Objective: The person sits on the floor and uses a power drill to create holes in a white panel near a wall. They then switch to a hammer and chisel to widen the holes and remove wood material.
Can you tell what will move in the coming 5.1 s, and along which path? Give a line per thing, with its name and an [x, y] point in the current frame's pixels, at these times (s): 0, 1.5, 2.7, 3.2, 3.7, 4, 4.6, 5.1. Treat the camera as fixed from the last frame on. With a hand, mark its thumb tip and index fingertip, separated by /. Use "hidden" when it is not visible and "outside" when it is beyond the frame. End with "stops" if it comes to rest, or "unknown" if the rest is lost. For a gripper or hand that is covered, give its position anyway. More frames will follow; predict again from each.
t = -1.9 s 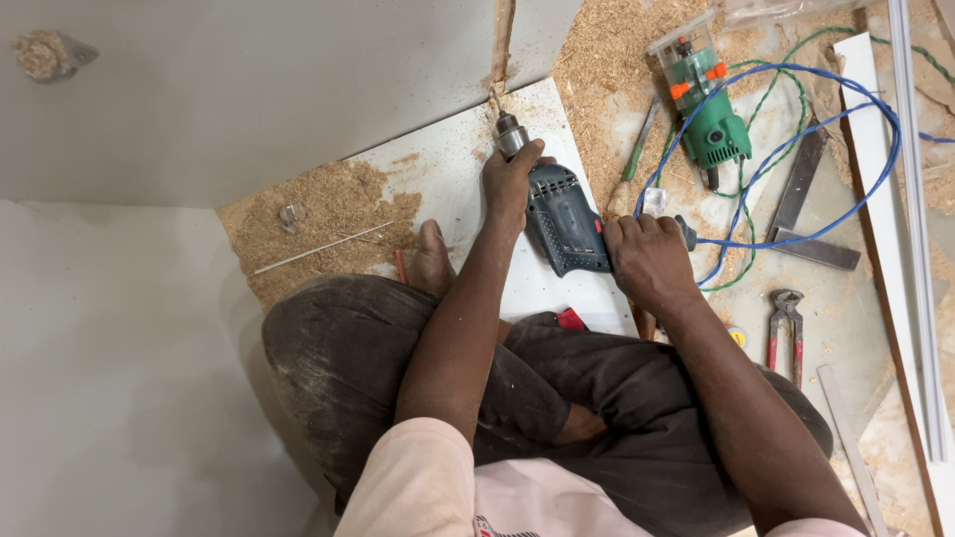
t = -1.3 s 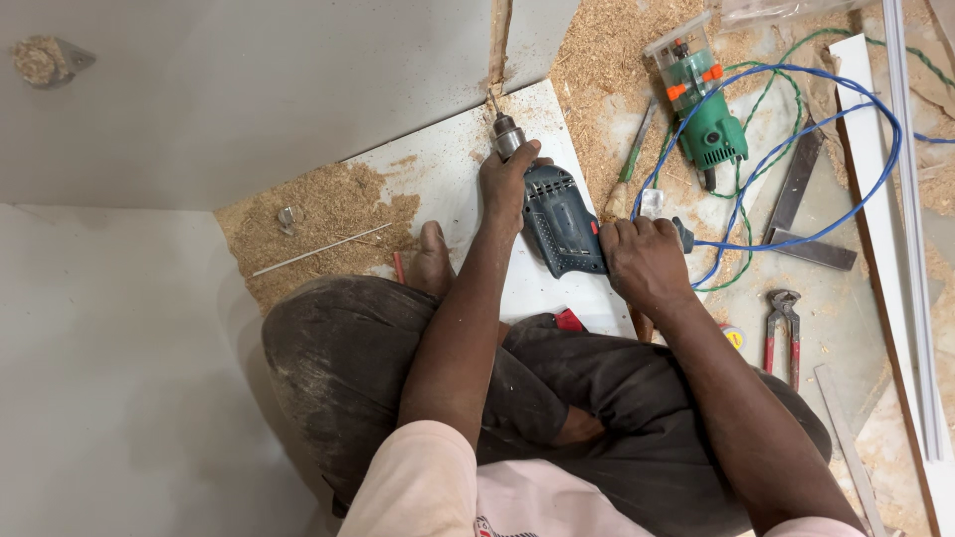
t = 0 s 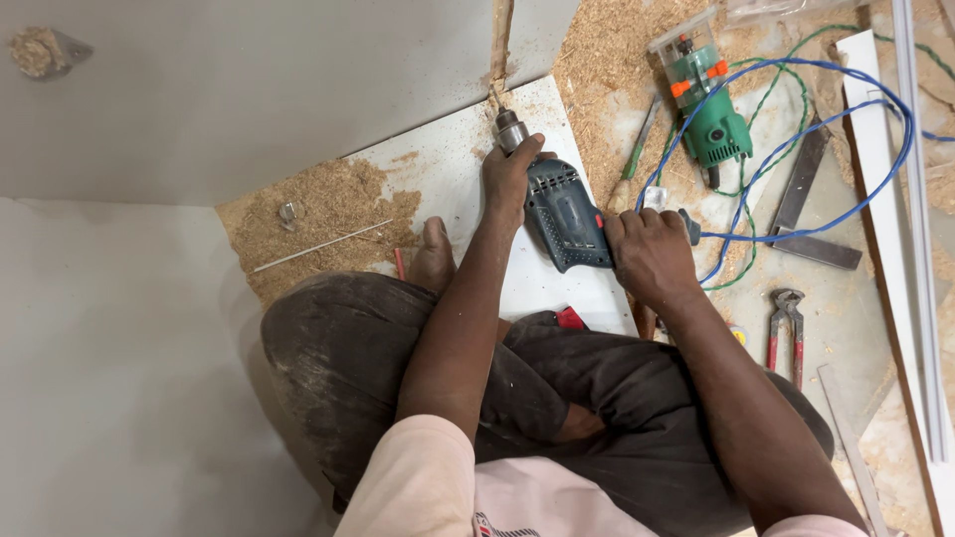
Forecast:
left hand: [538, 138]/[535, 139] [543, 139]/[539, 140] [545, 140]/[540, 143] [546, 142]/[541, 142] [546, 141]/[543, 142] [546, 141]/[542, 141] [546, 141]/[542, 141] [551, 141]/[537, 162]

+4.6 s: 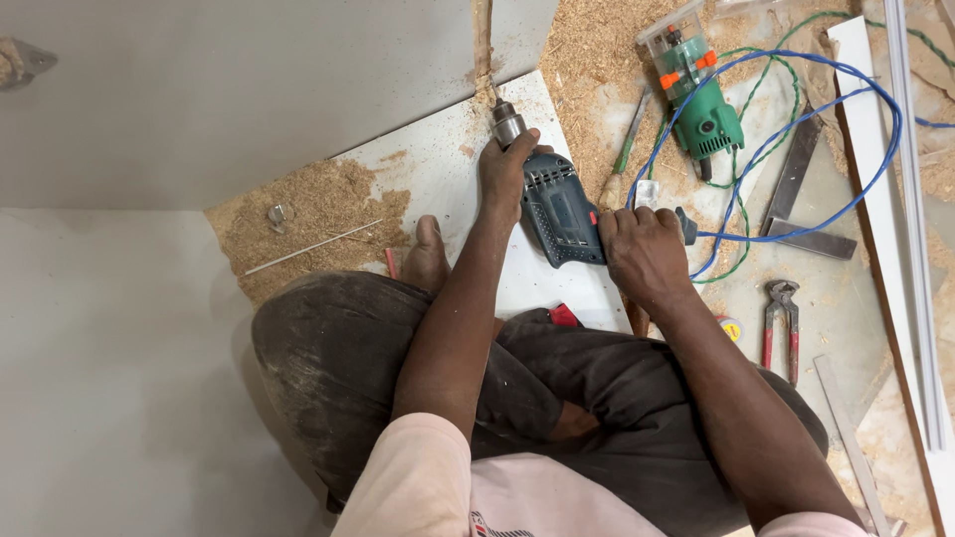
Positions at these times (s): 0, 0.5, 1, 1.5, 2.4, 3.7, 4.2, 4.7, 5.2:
left hand: [534, 134]/[530, 134] [539, 134]/[525, 155] [534, 133]/[524, 152] [534, 130]/[525, 153] [537, 140]/[526, 160] [531, 144]/[500, 153] [531, 146]/[497, 153] [544, 144]/[502, 162] [540, 147]/[515, 163]

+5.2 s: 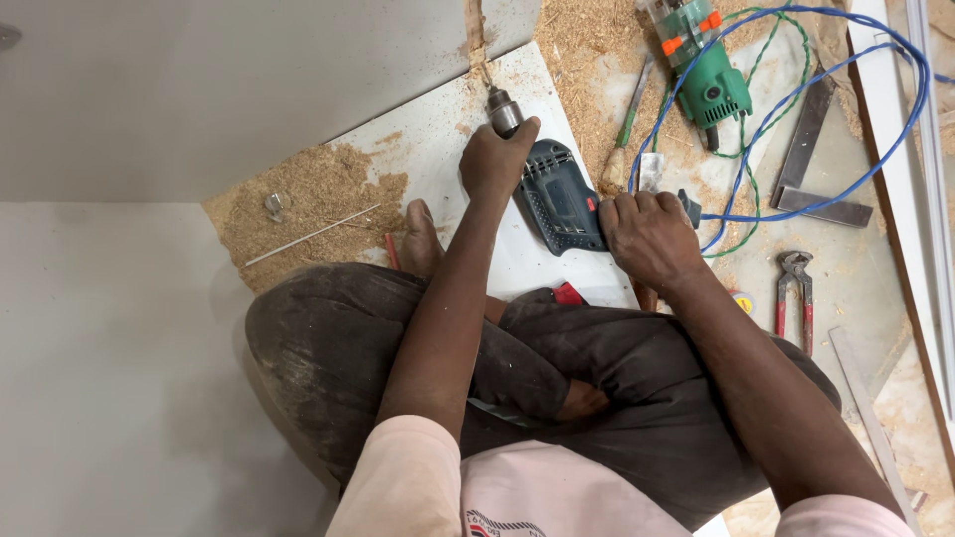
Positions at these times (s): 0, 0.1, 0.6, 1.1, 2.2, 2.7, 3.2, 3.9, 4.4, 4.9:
left hand: [536, 123]/[511, 141] [535, 122]/[512, 142] [517, 108]/[497, 132] [527, 111]/[504, 137] [527, 117]/[503, 142] [530, 117]/[502, 143] [532, 118]/[498, 141] [555, 134]/[497, 150] stops

